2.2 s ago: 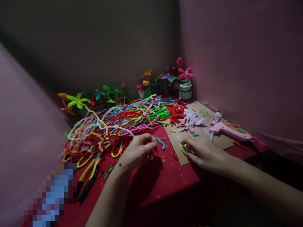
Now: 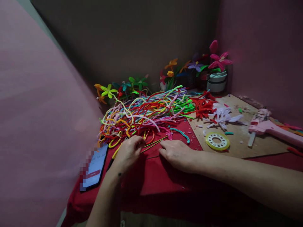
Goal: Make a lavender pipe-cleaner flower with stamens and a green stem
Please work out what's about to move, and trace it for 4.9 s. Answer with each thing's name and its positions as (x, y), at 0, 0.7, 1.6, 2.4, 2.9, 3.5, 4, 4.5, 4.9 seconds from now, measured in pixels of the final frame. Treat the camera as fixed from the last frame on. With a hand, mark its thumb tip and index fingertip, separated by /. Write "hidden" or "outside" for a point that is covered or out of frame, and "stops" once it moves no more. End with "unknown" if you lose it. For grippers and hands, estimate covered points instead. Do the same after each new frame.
short thin wire: (153, 157) (174, 120) (177, 120) hidden hidden (174, 122) hidden hidden hidden
left hand: (142, 144)/(145, 146) (149, 145)/(152, 148) (174, 118)/(174, 118) (179, 135)/(178, 125) (182, 136)/(184, 129) (171, 131)/(174, 126) (117, 138)/(118, 137) (113, 134)/(113, 130) (114, 134)/(113, 132)
right hand: (165, 153)/(165, 156) (177, 123)/(180, 129) (173, 127)/(178, 135) (174, 130)/(180, 142) unknown

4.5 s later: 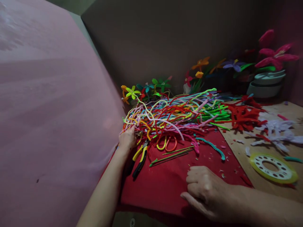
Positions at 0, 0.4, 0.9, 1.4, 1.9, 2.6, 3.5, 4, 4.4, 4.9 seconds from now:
large bundle of cream stamens: hidden hidden hidden (135, 131) (147, 132) (216, 134) (212, 139) (213, 138) (213, 135) (215, 134)
small bunch of cream stamens: hidden hidden hidden hidden hidden hidden hidden hidden (208, 132) (210, 156)
left hand: (135, 134)/(134, 130) (135, 134)/(134, 132) (139, 137)/(139, 136) (135, 132)/(131, 130) (147, 132)/(145, 129) (207, 124)/(201, 123) (204, 130)/(200, 132) (199, 127)/(196, 131) (199, 126)/(196, 131) (201, 140)/(198, 144)
right hand: (185, 193)/(196, 203) (184, 193)/(196, 200) (184, 193)/(196, 198) (182, 191)/(195, 195) (189, 157)/(196, 169) (212, 133)/(208, 137) (209, 138)/(207, 142) (208, 139)/(206, 143) (210, 135)/(206, 133) (213, 136)/(214, 137)

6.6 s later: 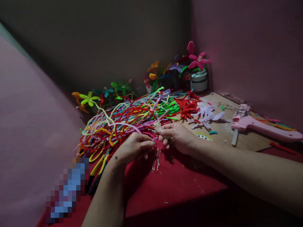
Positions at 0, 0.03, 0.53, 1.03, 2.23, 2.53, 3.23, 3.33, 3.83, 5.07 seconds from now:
large bundle of cream stamens: (160, 130) (161, 130) (160, 132) (160, 131) (158, 133) (160, 131) (158, 134) (158, 134) (157, 133) (78, 146)
left hand: (156, 144)/(155, 148) (155, 141)/(155, 143) (135, 124)/(137, 129) (151, 134)/(151, 139) (138, 130)/(137, 134) (158, 149)/(155, 156) (149, 129)/(149, 131) (149, 129)/(150, 131) (151, 133)/(153, 133) (86, 149)/(82, 156)
right hand: (157, 132)/(159, 135) (157, 132)/(159, 136) (156, 132)/(160, 136) (156, 134)/(160, 137) (155, 135)/(160, 139) (157, 133)/(161, 137) (155, 136)/(160, 141) (154, 136)/(159, 141) (155, 134)/(158, 139) (154, 139)/(153, 138)

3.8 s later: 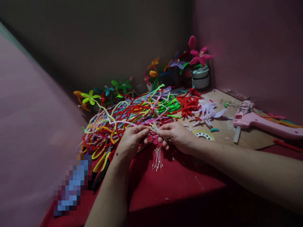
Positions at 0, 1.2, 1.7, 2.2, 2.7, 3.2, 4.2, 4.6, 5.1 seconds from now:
large bundle of cream stamens: (158, 131) (80, 143) hidden hidden hidden hidden hidden hidden hidden
small bunch of cream stamens: (158, 159) (158, 159) (158, 159) (158, 159) (162, 153) (154, 140) (152, 145) (154, 146) (155, 145)
left hand: (152, 130)/(153, 130) (88, 146)/(84, 154) (102, 149)/(98, 151) (159, 160)/(154, 165) (156, 158)/(157, 164) (157, 146)/(155, 149) (155, 151)/(158, 152) (156, 152)/(160, 153) (157, 152)/(162, 154)
right hand: (155, 132)/(158, 136) (155, 137)/(153, 136) (156, 135)/(155, 135) (157, 135)/(157, 136) (158, 134)/(159, 135) (152, 144)/(151, 144) (155, 148)/(153, 150) (154, 148)/(153, 151) (154, 149)/(155, 153)

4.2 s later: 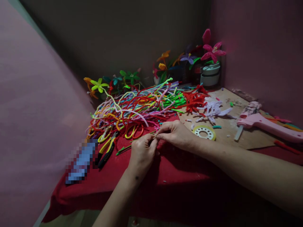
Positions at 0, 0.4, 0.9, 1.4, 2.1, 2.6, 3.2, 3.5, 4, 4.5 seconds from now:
small bunch of cream stamens: (155, 134) (157, 135) (158, 135) (158, 135) (161, 133) (162, 131) stops
left hand: (157, 139)/(160, 141) (158, 140)/(162, 142) (159, 141)/(163, 143) (160, 140)/(163, 146) (158, 137)/(159, 144) (162, 140)/(157, 136) (159, 140)/(162, 141) (163, 141)/(163, 141) (161, 139)/(164, 142) (160, 141)/(162, 141)
right hand: (157, 136)/(155, 138) (157, 136)/(156, 140) (157, 138)/(157, 142) (159, 138)/(156, 142) (158, 131)/(160, 136) (158, 129)/(164, 133) stops

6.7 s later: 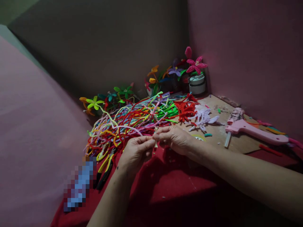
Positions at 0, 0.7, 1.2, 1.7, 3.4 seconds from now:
small bunch of cream stamens: (156, 137) (195, 97) (253, 74) (205, 93) (150, 168)
pile of colorful pipe cleaners: (128, 121) (128, 121) (128, 121) (128, 121) (122, 118)
left hand: (154, 140)/(155, 142) (150, 142)/(152, 144) (144, 138)/(147, 139) (158, 142)/(159, 138) (145, 118)/(143, 110)
right hand: (154, 137)/(156, 137) (190, 95)/(194, 100) (248, 60)/(216, 84) (199, 87)/(198, 102) (154, 166)/(154, 168)

